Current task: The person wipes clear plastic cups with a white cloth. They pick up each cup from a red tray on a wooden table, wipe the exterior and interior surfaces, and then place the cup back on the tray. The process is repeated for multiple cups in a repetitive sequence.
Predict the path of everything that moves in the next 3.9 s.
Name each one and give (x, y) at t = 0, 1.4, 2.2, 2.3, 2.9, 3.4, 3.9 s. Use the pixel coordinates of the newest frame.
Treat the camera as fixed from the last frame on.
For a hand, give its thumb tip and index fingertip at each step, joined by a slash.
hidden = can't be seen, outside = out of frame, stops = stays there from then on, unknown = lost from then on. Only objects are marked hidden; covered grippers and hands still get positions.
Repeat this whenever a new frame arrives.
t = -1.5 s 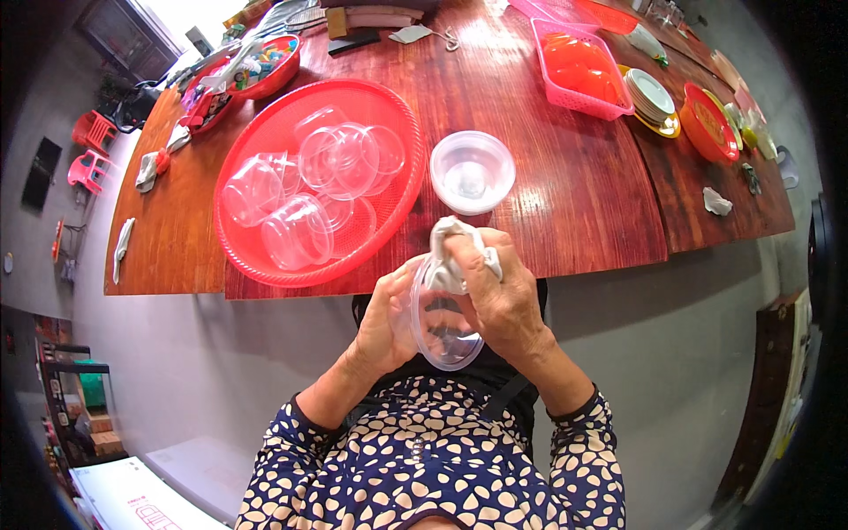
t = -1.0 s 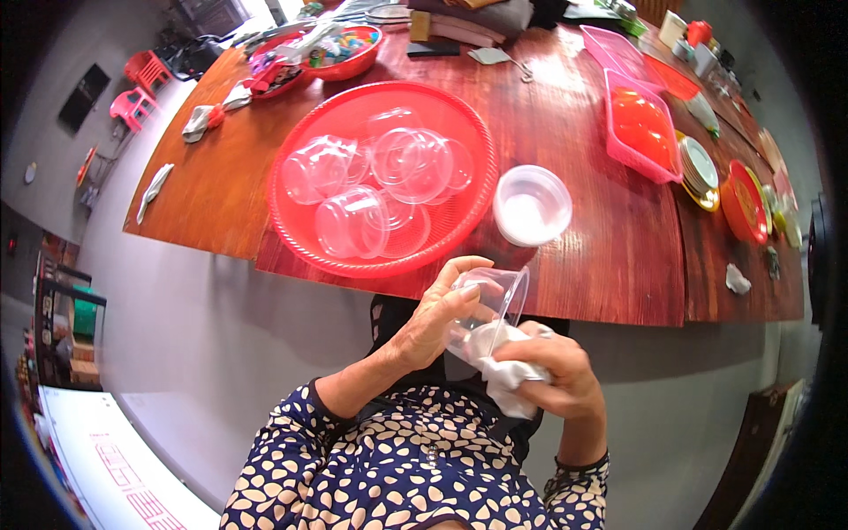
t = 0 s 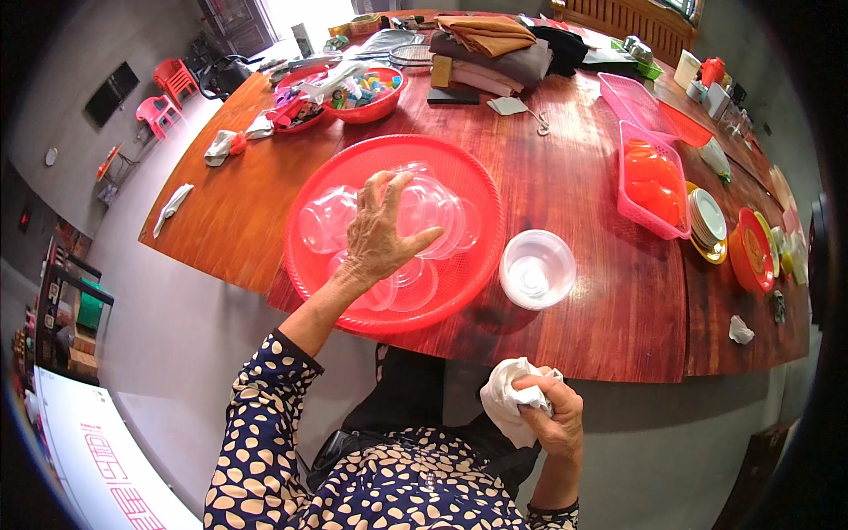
white cloth: (513, 394) (536, 397) (542, 355) (554, 343) (492, 368) (541, 340) (513, 364)
clear plastic cup: (538, 268) (539, 266) (554, 330) (540, 340) (526, 343) (517, 388) (504, 390)
left hand: (435, 232)/(409, 174) (536, 305)/(527, 298) (531, 368)/(543, 341) (523, 374)/(538, 359) (492, 386)/(505, 363) (503, 416)/(522, 403) (502, 408)/(520, 373)
right hand: (517, 409)/(517, 387) (538, 408)/(543, 388) (525, 374)/(546, 352) (543, 356)/(558, 340) (488, 385)/(492, 367) (539, 354)/(536, 331) (506, 386)/(517, 363)

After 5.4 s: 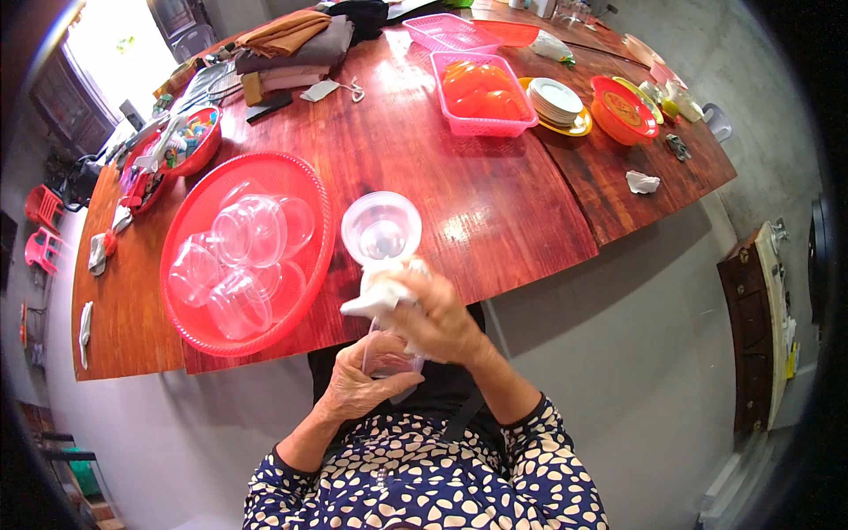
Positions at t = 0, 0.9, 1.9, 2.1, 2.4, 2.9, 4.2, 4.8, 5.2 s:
white cloth: (384, 291) (406, 288) (382, 330) (384, 297) (380, 328) (364, 340) (431, 305) (377, 316) (417, 289)
clear plastic cup: (395, 347) (383, 348) (357, 312) (362, 331) (351, 304) (373, 310) (376, 306) (404, 367) (401, 343)
left hand: (414, 381)/(410, 353) (402, 407)/(388, 380) (359, 348)/(362, 319) (372, 362)/(369, 334) (356, 335)/(357, 317) (346, 329)/(383, 322) (323, 296)/(350, 290) (373, 345)/(398, 336) (379, 342)/(403, 328)
right hand: (383, 307)/(376, 281) (410, 277)/(389, 273) (378, 364)/(359, 347) (384, 326)/(379, 280) (383, 360)/(374, 343) (373, 352)/(366, 325) (423, 322)/(436, 290) (388, 333)/(380, 300) (415, 314)/(422, 283)

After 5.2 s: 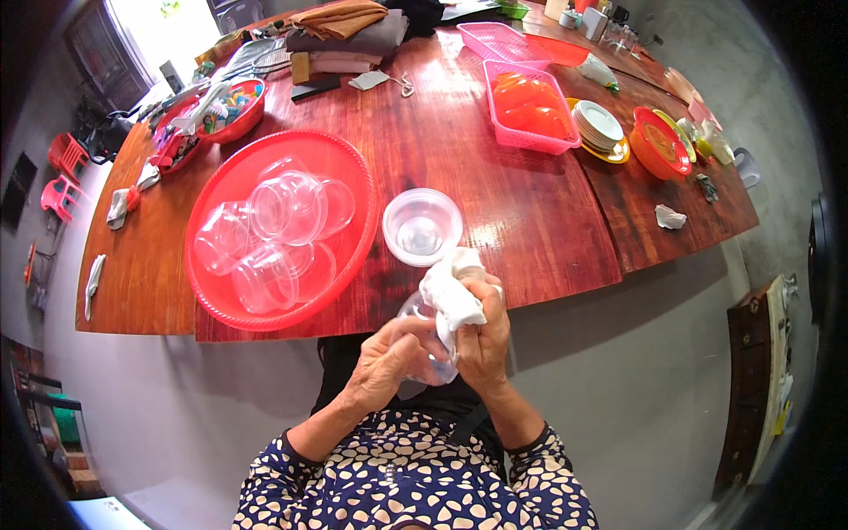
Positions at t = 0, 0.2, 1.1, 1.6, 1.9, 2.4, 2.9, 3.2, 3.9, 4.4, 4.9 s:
white cloth: (453, 289) (438, 319) (491, 297) (433, 361) (432, 306) (386, 347) (391, 366) (413, 364) (423, 335) (426, 345) (434, 339)
clear plastic cup: (429, 339) (400, 310) (444, 339) (404, 311) (411, 326) (412, 339) (411, 340) (406, 325) (356, 294) (297, 251) (305, 257)
left hand: (408, 336)/(432, 325) (380, 311)/(404, 296) (422, 334)/(429, 312) (380, 314)/(383, 275) (363, 310)/(397, 281) (366, 310)/(403, 294) (387, 323)/(404, 294) (377, 313)/(399, 285) (391, 330)/(318, 262) (331, 277)/(297, 229) (340, 274)/(304, 224)
right hand: (448, 313)/(459, 283) (432, 344)/(444, 312) (498, 309)/(486, 288) (423, 379)/(438, 344) (443, 323)/(445, 285) (401, 382)/(382, 357) (405, 375)/(393, 358) (410, 403)/(414, 371) (437, 340)/(410, 320) (431, 357)/(421, 321) (442, 350)/(431, 317)

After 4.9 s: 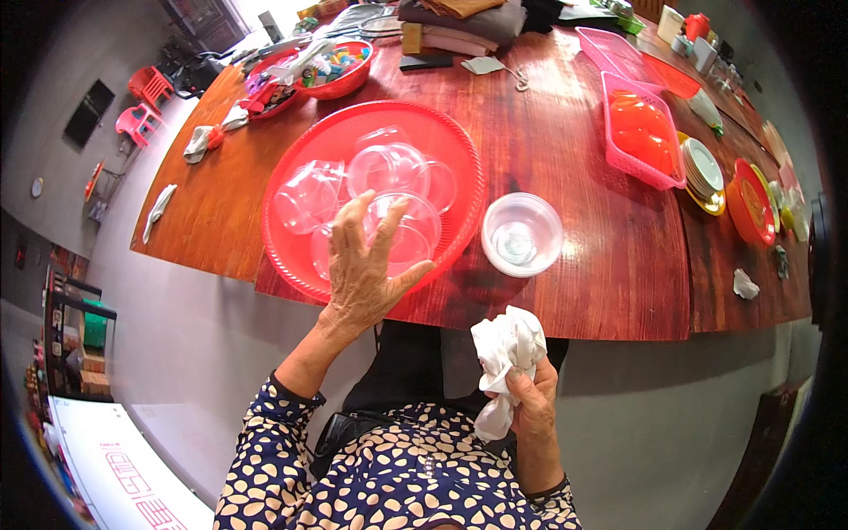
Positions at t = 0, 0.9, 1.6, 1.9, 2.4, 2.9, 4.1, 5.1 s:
white cloth: (506, 355) (547, 355) (543, 307) (553, 294) (530, 291) (538, 277) (491, 344) (535, 308)
clear plastic cup: (522, 233) (522, 234) (510, 215) (531, 254) (514, 312) (505, 336) (505, 322) (507, 365)
left hand: (429, 264)/(404, 205) (527, 275)/(520, 268) (522, 250)/(518, 244) (528, 309)/(541, 292) (516, 337)/(524, 297) (510, 369)/(524, 354) (500, 380)/(509, 345) (495, 411)/(492, 397)
right hand: (512, 369)/(509, 330) (551, 369)/(550, 336) (525, 331)/(546, 306) (538, 317)/(568, 291) (521, 318)/(540, 294) (548, 276)/(541, 254) (492, 353)/(509, 334) (538, 308)/(527, 288)

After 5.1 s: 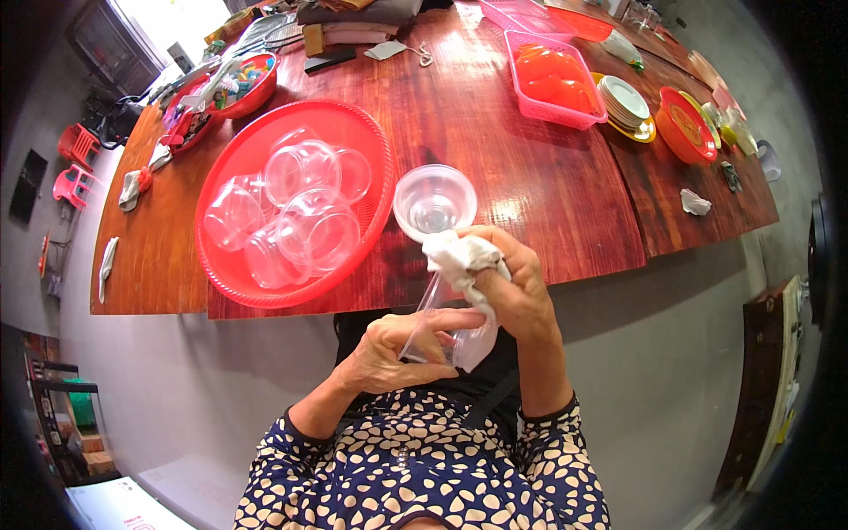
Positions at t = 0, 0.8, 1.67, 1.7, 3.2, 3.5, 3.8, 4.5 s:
white cloth: (464, 264) (542, 252) (445, 302) (449, 300) (485, 263) (473, 306) (422, 285) (491, 287)
clear plastic cup: (448, 325) (431, 282) (431, 338) (434, 333) (435, 282) (428, 274) (445, 263) (428, 274)
left hand: (454, 375)/(447, 362) (433, 306)/(420, 300) (448, 361)/(452, 336) (450, 363)/(451, 345) (452, 315)/(438, 308) (435, 288)/(435, 287) (395, 252)/(451, 246) (367, 253)/(386, 266)
right hand: (467, 263)/(451, 246) (558, 247)/(580, 220) (454, 329)/(447, 303) (460, 318)/(452, 294) (488, 285)/(492, 251) (482, 334)/(479, 298) (430, 326)/(415, 300) (506, 285)/(486, 269)

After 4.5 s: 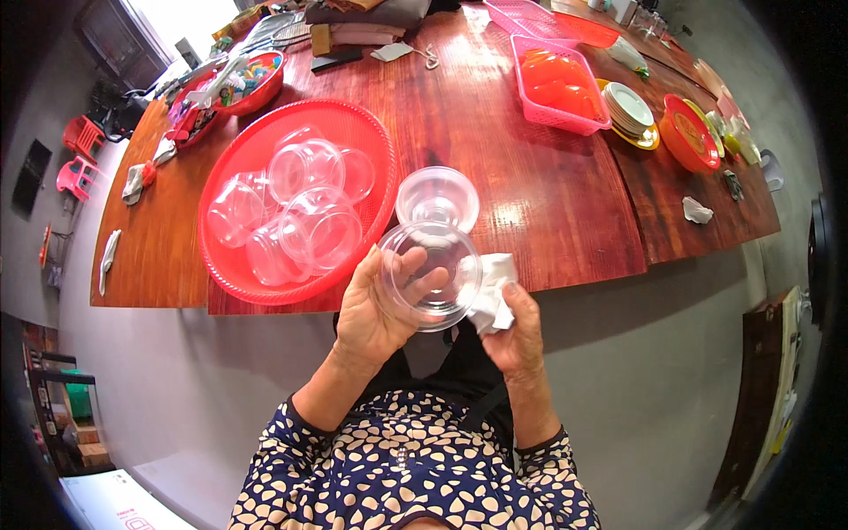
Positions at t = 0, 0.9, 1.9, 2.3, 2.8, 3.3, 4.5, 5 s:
white cloth: (490, 289) (440, 300) (408, 317) (408, 290) (409, 350) (408, 341) (291, 343) (197, 406)
clear plastic cup: (428, 274) (427, 298) (428, 305) (427, 303) (430, 315) (422, 302) (266, 277) (169, 345)
left hand: (368, 253)/(387, 265) (386, 263)/(428, 260) (377, 270)/(423, 265) (368, 271)/(415, 260) (378, 271)/(435, 276) (373, 266)/(423, 262) (237, 306)/(249, 258) (143, 366)/(154, 312)
right hand: (505, 287)/(485, 271) (458, 322)/(447, 297) (421, 344)/(411, 315) (426, 312)/(424, 268) (431, 358)/(403, 338) (435, 353)/(410, 324) (317, 352)/(289, 338) (227, 415)/(188, 410)

